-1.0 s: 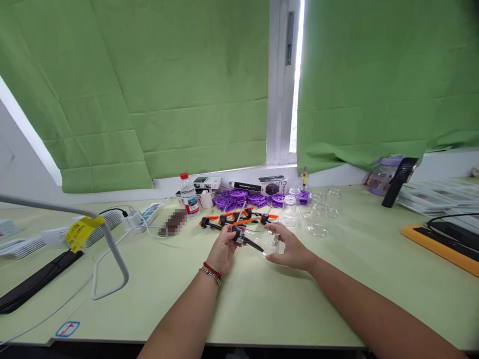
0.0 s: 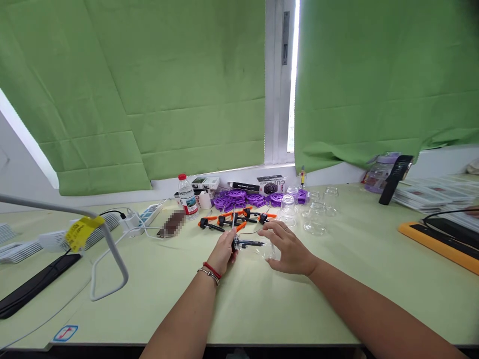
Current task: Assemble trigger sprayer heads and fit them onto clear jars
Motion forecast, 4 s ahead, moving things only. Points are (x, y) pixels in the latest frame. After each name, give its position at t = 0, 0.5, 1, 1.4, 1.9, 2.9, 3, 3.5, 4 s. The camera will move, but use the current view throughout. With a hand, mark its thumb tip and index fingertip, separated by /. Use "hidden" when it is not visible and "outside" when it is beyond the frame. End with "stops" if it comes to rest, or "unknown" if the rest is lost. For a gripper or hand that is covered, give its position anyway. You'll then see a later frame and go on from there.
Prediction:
clear jar: (260, 247) (258, 245) (263, 250) (257, 240) (258, 240) (252, 237) (253, 238) (260, 244) (257, 241)
left hand: (236, 227)/(237, 238) (234, 224)/(235, 235) (245, 233)/(239, 235) (235, 227)/(233, 233) (236, 226)/(233, 232) (227, 223)/(230, 234) (228, 223)/(231, 234) (235, 226)/(235, 236) (230, 224)/(231, 235)
right hand: (272, 256)/(258, 235) (263, 260)/(258, 230) (273, 225)/(263, 230) (266, 250)/(263, 221) (272, 230)/(262, 228) (263, 254)/(260, 221) (264, 252)/(258, 226) (271, 232)/(262, 234) (264, 251)/(259, 224)

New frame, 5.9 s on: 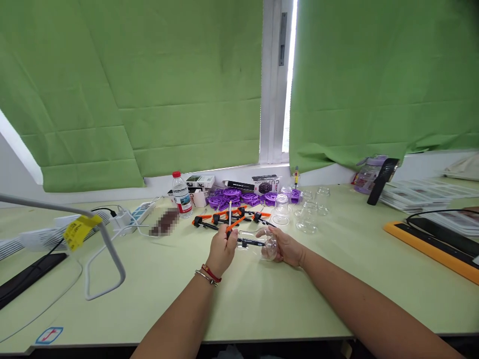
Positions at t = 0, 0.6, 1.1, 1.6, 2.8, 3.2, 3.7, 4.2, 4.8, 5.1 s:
black and orange trigger sprayer head: (237, 237) (201, 218) (171, 223) hidden (172, 225) stops
clear jar: (260, 244) (212, 230) (179, 240) (178, 244) stops
black and orange trigger sprayer head: (260, 218) (260, 218) (261, 220) (261, 220) (233, 238) (230, 231) (229, 231) (235, 239) (235, 242) (238, 246)
clear jar: (307, 221) (307, 221) (307, 221) (307, 221) (312, 212) (314, 206) (267, 226) (258, 241) (257, 247) (261, 249)
left hand: (238, 230)/(233, 237) (214, 222)/(205, 217) (181, 228)/(168, 224) (196, 223)/(183, 208) (232, 225)/(229, 227) (238, 233)/(229, 230) (228, 224)/(226, 225) (233, 226)/(232, 229) (234, 227)/(234, 234) (238, 231)/(238, 232)
right hand: (268, 224)/(258, 236) (258, 236)/(254, 235) (275, 235)/(273, 230) (275, 233)/(276, 235) (293, 211)/(326, 199) (300, 214)/(323, 206) (275, 237)/(268, 216) (260, 257)/(256, 230) (259, 261)/(253, 237) (261, 260)/(257, 236)

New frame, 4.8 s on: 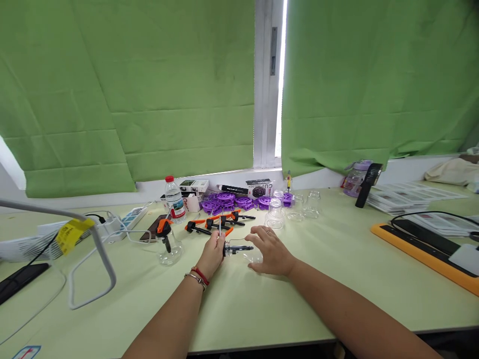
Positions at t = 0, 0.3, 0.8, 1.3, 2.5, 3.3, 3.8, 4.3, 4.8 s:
right hand: (252, 265)/(245, 242) (253, 265)/(249, 240) (259, 235)/(253, 220) (249, 269)/(246, 234) (252, 241)/(252, 244) (252, 253)/(240, 238) (250, 257)/(240, 239) (248, 262)/(242, 237) (248, 264)/(242, 237)

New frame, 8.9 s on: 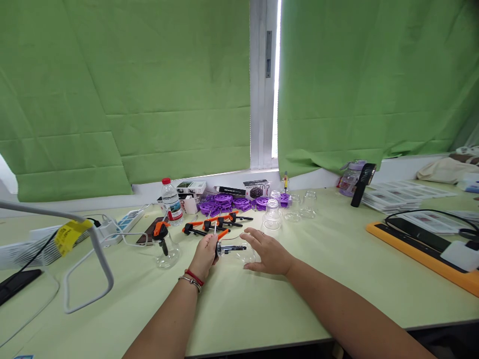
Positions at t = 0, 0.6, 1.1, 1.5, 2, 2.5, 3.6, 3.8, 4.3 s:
right hand: (245, 269)/(240, 237) (245, 269)/(240, 236) (245, 270)/(240, 235) (246, 269)/(242, 232) (247, 261)/(246, 229) (253, 243)/(246, 229) (248, 252)/(247, 230) (249, 247)/(246, 232) (251, 239)/(247, 236)

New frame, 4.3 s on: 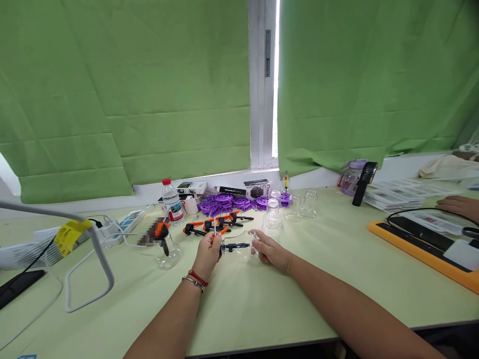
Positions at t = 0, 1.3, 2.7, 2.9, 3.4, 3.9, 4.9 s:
black and orange trigger sprayer head: (224, 245) (209, 227) (155, 253) (145, 260) (141, 255) stops
clear jar: (248, 247) (220, 247) (164, 271) (156, 279) (153, 278) (147, 272) (147, 272)
left hand: (223, 232)/(222, 240) (220, 236)/(212, 229) (169, 257)/(149, 250) (162, 261)/(142, 258) (159, 259)/(140, 258) (164, 260)/(128, 259) (230, 232)/(230, 217)
right hand: (252, 239)/(248, 236) (244, 252)/(240, 239) (244, 254)/(239, 245) (244, 254)/(239, 245) (244, 254)/(239, 246) (244, 254)/(238, 246) (249, 225)/(244, 216)

